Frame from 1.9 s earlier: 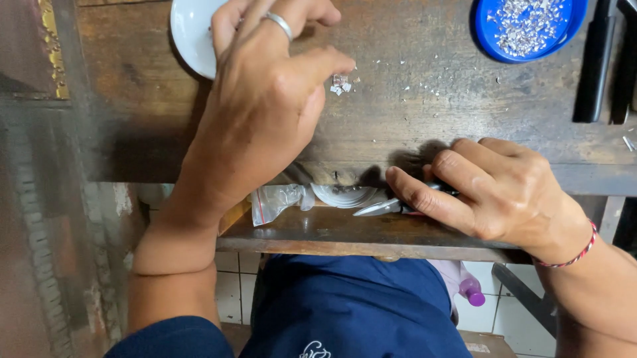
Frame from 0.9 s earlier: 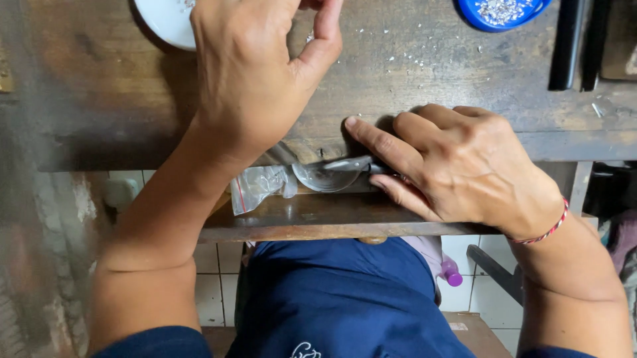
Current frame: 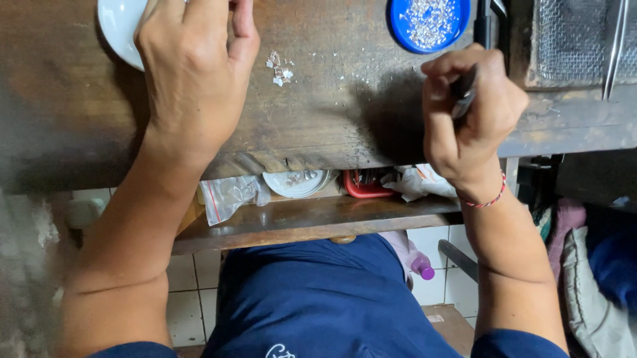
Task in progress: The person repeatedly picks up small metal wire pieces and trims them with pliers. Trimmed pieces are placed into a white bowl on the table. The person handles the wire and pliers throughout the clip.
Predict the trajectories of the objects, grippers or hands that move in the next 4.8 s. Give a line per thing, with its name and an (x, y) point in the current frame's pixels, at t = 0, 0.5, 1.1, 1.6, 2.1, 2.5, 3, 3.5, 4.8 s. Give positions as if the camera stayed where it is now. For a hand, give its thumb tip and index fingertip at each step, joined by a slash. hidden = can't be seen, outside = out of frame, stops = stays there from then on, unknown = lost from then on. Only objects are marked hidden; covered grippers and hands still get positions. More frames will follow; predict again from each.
black-handled cutting pliers: (464, 92) (565, 124) (558, 159) (516, 141) (420, 120) (408, 124) (420, 144) (402, 171) (384, 175)
tiny silver metal piece: hidden hidden (385, 76) (385, 81) (380, 72) (374, 74) (390, 103) (380, 122) (370, 127)
left hand: outside/(228, 4) (327, 42)/(327, 40) (377, 76)/(371, 65) (382, 89)/(389, 74) (376, 76)/(371, 63) (374, 80)/(371, 64) (381, 103)/(381, 95) (377, 127)/(376, 128) (364, 129)/(357, 134)
right hand: (445, 73)/(439, 76) (554, 137)/(491, 105) (538, 150)/(508, 142) (478, 121)/(462, 139) (392, 128)/(384, 122) (385, 132)/(377, 124) (394, 155)/(388, 151) (383, 179)/(379, 171) (361, 182)/(355, 182)

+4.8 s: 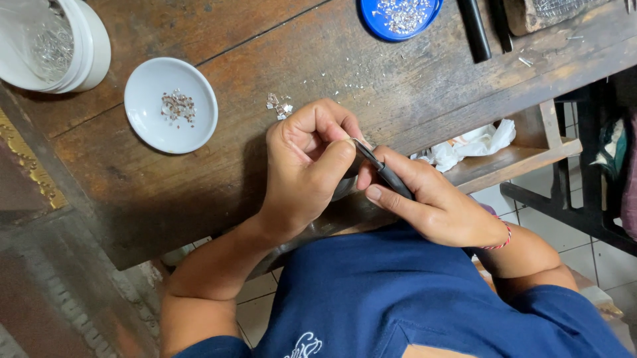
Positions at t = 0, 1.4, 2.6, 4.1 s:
black-handled cutting pliers: (389, 176) (386, 169) (396, 155) (385, 164)
tiny silver metal piece: (352, 140) (347, 132) (355, 117) (347, 127)
left hand: (349, 143)/(340, 155) (344, 137)/(337, 143) (348, 122)/(345, 122) (351, 129)/(333, 143)
right hand: (367, 192)/(363, 192) (376, 180)/(372, 178) (373, 171)/(371, 171) (363, 176)/(359, 178)

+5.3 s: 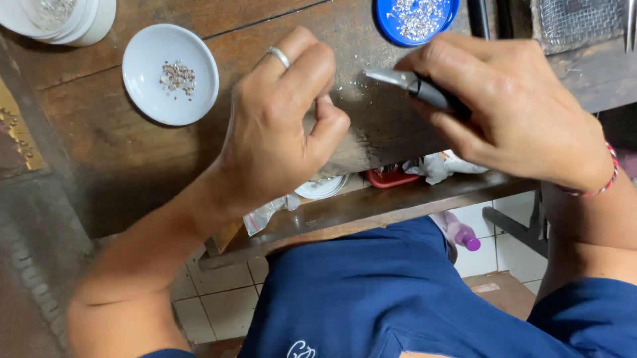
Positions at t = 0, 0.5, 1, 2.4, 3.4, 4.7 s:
black-handled cutting pliers: (428, 92) (425, 60) (419, 71) (417, 80) (413, 77) (407, 89)
tiny silver metal piece: hidden hidden (354, 42) (352, 46) (360, 47) (360, 54)
left hand: (312, 95)/(312, 103) (323, 21)/(322, 11) (353, 50)/(340, 17) (348, 56)/(342, 47) (365, 55)/(360, 53) (364, 60)/(357, 61)
right hand: (416, 96)/(404, 73) (421, 41)/(405, 32) (403, 65)/(394, 36) (416, 85)/(392, 55) (418, 91)/(391, 51) (410, 100)/(388, 69)

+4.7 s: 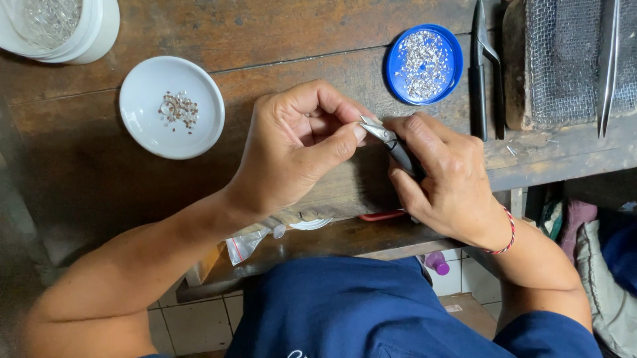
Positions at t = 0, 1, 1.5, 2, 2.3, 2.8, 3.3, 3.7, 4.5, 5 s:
black-handled cutting pliers: (399, 152) (414, 142) (410, 149) (407, 151) (407, 150) (401, 154) (438, 135) (417, 169) (438, 127) (436, 111)
tiny silver metal piece: (359, 123) (359, 116) (368, 124) (366, 124) (365, 124) (363, 123) (361, 123) (360, 123) (355, 108) (352, 100)
left hand: (363, 129)/(356, 129) (357, 125)/(344, 126) (367, 131)/(360, 132) (366, 133)/(359, 131) (365, 132)/(361, 128) (363, 137)/(354, 137) (350, 122)/(340, 124) (353, 131)/(346, 140) (355, 112)/(344, 102) (358, 113)/(351, 96)
right hand: (400, 162)/(383, 131) (416, 149)/(400, 123) (409, 154)/(396, 125) (408, 155)/(391, 121) (407, 154)/(391, 122) (404, 159)/(388, 135) (417, 118)/(414, 100) (407, 158)/(373, 127) (429, 118)/(415, 78) (438, 115)/(418, 73)

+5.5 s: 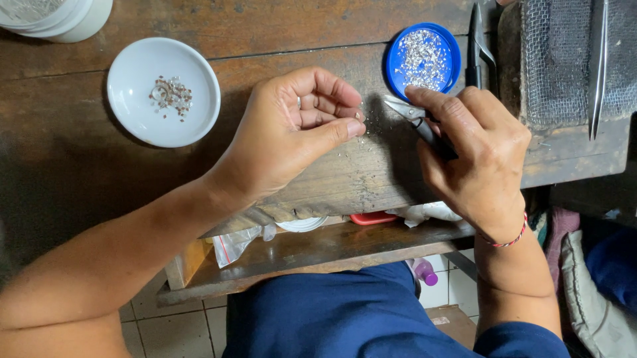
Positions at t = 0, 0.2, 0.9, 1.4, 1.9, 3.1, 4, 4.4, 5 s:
black-handled cutting pliers: (426, 130) (415, 143) (412, 153) (411, 152) (405, 147) (399, 161) (435, 134) (434, 134) (419, 144)
tiny silver metal piece: (358, 115) (364, 120) (368, 125) (371, 121) (367, 119) (362, 129) hidden hidden hidden
left hand: (362, 129)/(355, 108) (361, 125)/(354, 102) (366, 131)/(358, 120) (370, 129)/(367, 127) (370, 129)/(365, 123) (366, 143)/(348, 142) (364, 130)/(354, 111) (368, 134)/(363, 117) (365, 129)/(353, 102)
right hand: (417, 122)/(412, 93) (407, 134)/(399, 102) (407, 160)/(391, 123) (411, 159)/(391, 126) (406, 151)/(387, 117) (402, 172)/(387, 143) (441, 146)/(432, 112) (440, 144)/(433, 113) (423, 143)/(413, 119)

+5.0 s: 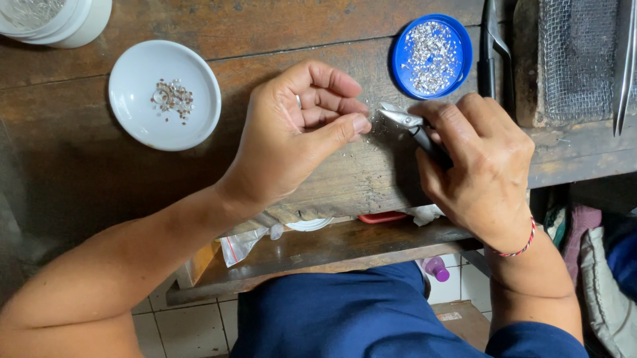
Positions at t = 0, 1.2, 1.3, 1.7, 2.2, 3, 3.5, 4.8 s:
black-handled cutting pliers: (424, 139) (410, 149) (410, 148) (410, 149) (409, 152) (409, 152) hidden (409, 146)
left hand: (366, 125)/(352, 97) (366, 126)/(332, 99) (366, 125)/(331, 100) (367, 127)/(330, 101) (367, 127)/(332, 105) (359, 116)/(331, 97) (362, 111)/(357, 106) (366, 125)/(332, 100)
right hand: (429, 138)/(418, 113) (410, 146)/(395, 119) (411, 146)/(396, 118) (411, 147)/(395, 119) (408, 161)/(396, 126) (414, 162)/(399, 129) (420, 135)/(389, 110) (412, 142)/(385, 103)

